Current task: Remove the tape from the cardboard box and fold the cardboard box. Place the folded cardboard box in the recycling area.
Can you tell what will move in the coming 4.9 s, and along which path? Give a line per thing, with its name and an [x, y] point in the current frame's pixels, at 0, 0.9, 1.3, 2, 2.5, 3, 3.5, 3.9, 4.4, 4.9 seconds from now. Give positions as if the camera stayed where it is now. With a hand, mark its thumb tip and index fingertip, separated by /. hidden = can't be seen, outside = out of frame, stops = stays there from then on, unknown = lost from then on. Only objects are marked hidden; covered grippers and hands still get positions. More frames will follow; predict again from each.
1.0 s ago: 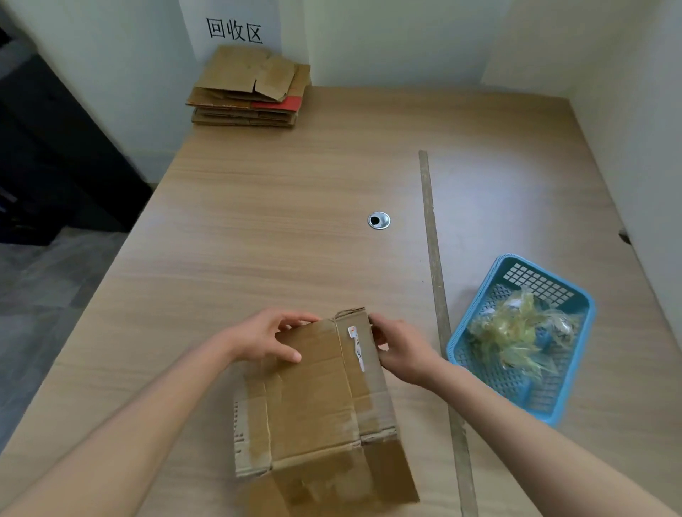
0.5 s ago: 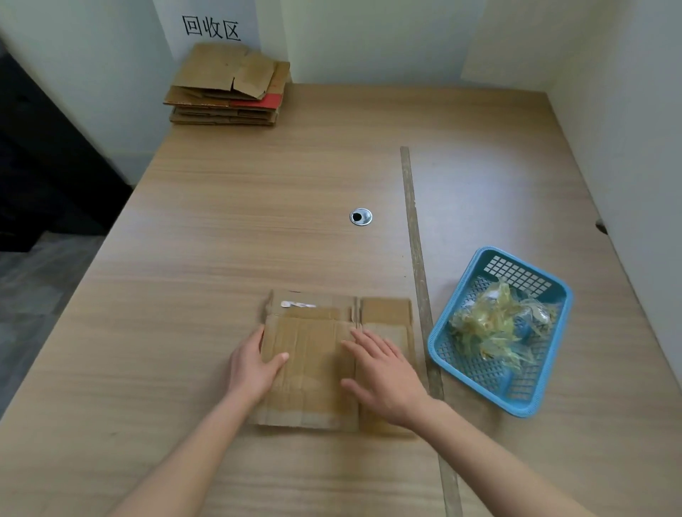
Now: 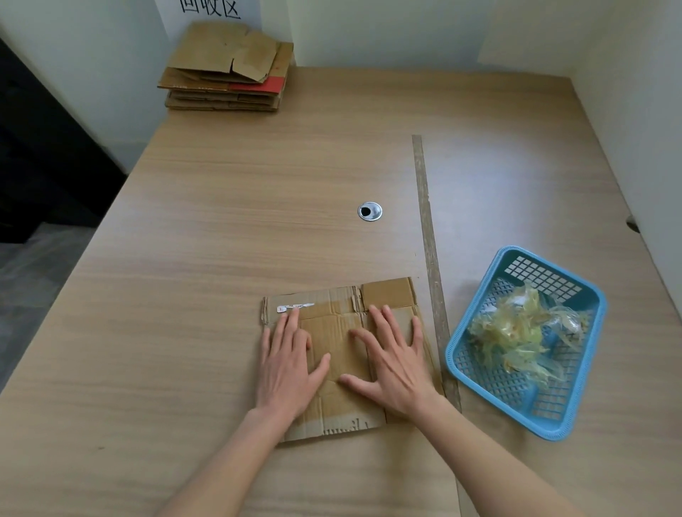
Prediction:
brown cardboard box: [341, 360] [339, 377] [292, 422] outside outside outside outside [190, 14] [218, 62] [220, 65]
left hand: [326, 354]/[310, 348] [314, 376]/[277, 342] [277, 424]/[232, 377] outside outside outside outside [175, 8]/outside [212, 60]/[206, 48] [214, 66]/[218, 50]
right hand: [342, 374]/[355, 332] [352, 381]/[378, 329] [314, 415]/[338, 357] outside outside outside outside [211, 18]/outside [235, 52]/[261, 47] [236, 55]/[255, 43]

